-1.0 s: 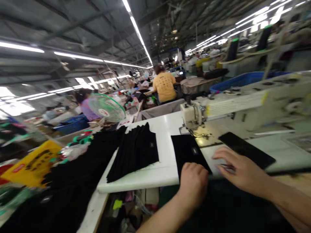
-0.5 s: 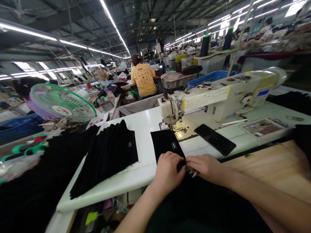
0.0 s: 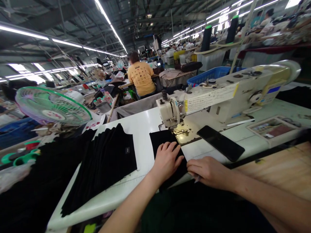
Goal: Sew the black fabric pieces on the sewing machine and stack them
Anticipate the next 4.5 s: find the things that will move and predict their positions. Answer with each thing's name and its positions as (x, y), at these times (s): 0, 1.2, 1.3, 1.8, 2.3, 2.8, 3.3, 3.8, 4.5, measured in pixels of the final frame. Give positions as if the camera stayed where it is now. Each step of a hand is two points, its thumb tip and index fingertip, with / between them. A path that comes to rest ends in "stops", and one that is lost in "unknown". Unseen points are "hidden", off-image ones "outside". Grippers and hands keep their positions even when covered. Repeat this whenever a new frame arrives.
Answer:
black fabric piece with label: (166, 150) (157, 128) (157, 127) (154, 128) (158, 142) (139, 146) (114, 164) hidden hidden
stack of black fabric pieces: (103, 165) (103, 165) (103, 165) (103, 165) (103, 165) (103, 165) (103, 165) (110, 171) (107, 178)
left hand: (182, 157)/(182, 147) (173, 142)/(174, 140) (172, 139)/(173, 137) (171, 139)/(171, 133) (147, 138)/(144, 139) (128, 140)/(126, 139) (81, 161)/(84, 160) (85, 167)/(88, 168) (76, 181)/(87, 169)
right hand: (192, 172)/(192, 176) (177, 140)/(175, 140) (177, 139)/(175, 139) (189, 160)/(182, 156) (188, 160)/(182, 157) (189, 162)/(183, 158) (134, 148)/(134, 145) (104, 148)/(113, 138) (94, 161)/(107, 151)

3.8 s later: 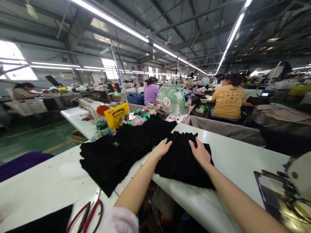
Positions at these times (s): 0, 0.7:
stack of black fabric pieces: (184, 159) (187, 165)
left hand: (171, 141)/(170, 143) (178, 150)/(177, 145)
right hand: (191, 139)/(196, 136) (182, 144)/(186, 142)

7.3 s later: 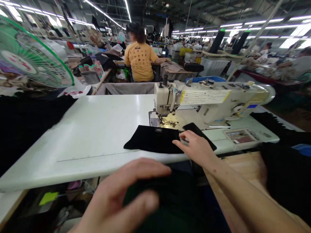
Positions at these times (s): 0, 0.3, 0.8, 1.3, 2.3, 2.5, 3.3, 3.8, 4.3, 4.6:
black fabric piece with label: (155, 139) (156, 140) (161, 146) (154, 159) (167, 161) (166, 161) (153, 160) (150, 158) (160, 160) (157, 160)
small thread snips: (184, 140) (184, 143) (193, 151) (180, 138) (197, 138) (196, 139) (193, 141) (186, 137) (180, 138) (177, 134)
left hand: (145, 164)/(145, 152) (130, 143)/(128, 145) (125, 125)/(122, 131) (161, 142)/(156, 139) (173, 145)/(177, 149) (171, 145)/(175, 142) (134, 134)/(134, 136) (128, 136)/(127, 140) (163, 139)/(167, 140) (159, 132)/(162, 135)
right hand: (175, 140)/(180, 141) (175, 145)/(183, 148) (179, 156)/(187, 159) (159, 145)/(161, 128) (177, 143)/(179, 139) (175, 145)/(179, 144) (175, 145)/(174, 145) (171, 140)/(169, 136) (166, 140)/(166, 140) (163, 139)/(164, 135)

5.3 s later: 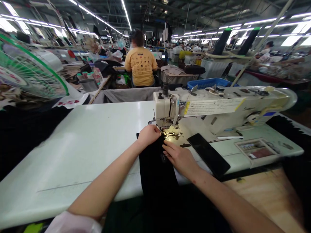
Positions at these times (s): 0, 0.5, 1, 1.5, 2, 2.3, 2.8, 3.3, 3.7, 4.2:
black fabric piece with label: (156, 167) (156, 166) (157, 167) (155, 165) (152, 166) (150, 166) (150, 167) (157, 171) (157, 171) (156, 165)
small thread snips: hidden hidden hidden (179, 174) (161, 209) (155, 228) outside (177, 200) (189, 180) (187, 176)
left hand: (158, 134)/(159, 136) (159, 133)/(158, 136) (158, 131)/(158, 135) (148, 157)/(148, 155) (140, 204)/(140, 209) (138, 212)/(140, 216) (139, 213)/(142, 219) (139, 211)/(145, 216) (141, 210)/(145, 214) (165, 200)/(164, 191)
right hand: (165, 153)/(161, 147) (166, 151)/(161, 145) (165, 151)/(161, 144) (170, 171)/(162, 166) (156, 198)/(151, 194) (154, 210)/(143, 199) (151, 216)/(140, 205) (178, 186)/(179, 190) (178, 179)/(179, 191) (176, 181)/(177, 192)

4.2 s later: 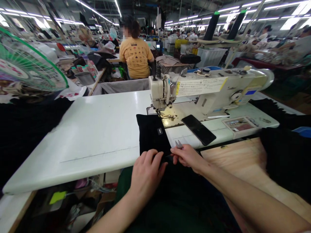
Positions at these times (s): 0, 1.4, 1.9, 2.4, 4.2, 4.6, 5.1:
black fabric piece with label: (154, 138) (148, 127) (147, 117) (144, 111) (132, 97) stops
black fabric piece with label: hidden hidden hidden hidden (299, 140) (183, 145) (147, 128)
small thread snips: (179, 145) (168, 144) (165, 132) hidden outside (259, 143) (193, 143)
left hand: (161, 161)/(161, 155) (159, 129)/(163, 123) (158, 131)/(162, 128) (156, 120)/(158, 120) unknown
right hand: (170, 149)/(171, 157) (168, 140)/(164, 140) (165, 130)/(162, 130) (161, 122)/(160, 122) outside (203, 151)/(208, 161) (182, 149)/(181, 147)

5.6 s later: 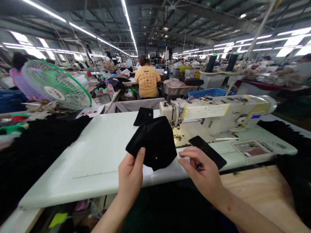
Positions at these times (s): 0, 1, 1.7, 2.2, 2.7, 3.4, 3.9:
black fabric piece with label: (153, 142) (167, 163) (161, 161) (162, 162) (173, 164) (160, 164) (163, 161)
small thread snips: (199, 166) (190, 145) (202, 157) (201, 142) (194, 149) (181, 171) hidden
left hand: (144, 149)/(144, 140) (167, 151)/(172, 144) (134, 131)/(135, 133) (134, 137)/(134, 135) (150, 140)/(148, 129) (162, 134)/(161, 137) (164, 137)/(164, 139)
right hand: (181, 160)/(179, 158) (172, 148)/(171, 152) (178, 156)/(185, 156) (180, 143)/(180, 144) (180, 144)/(179, 139) (172, 175)/(175, 183) (172, 152)/(168, 149)

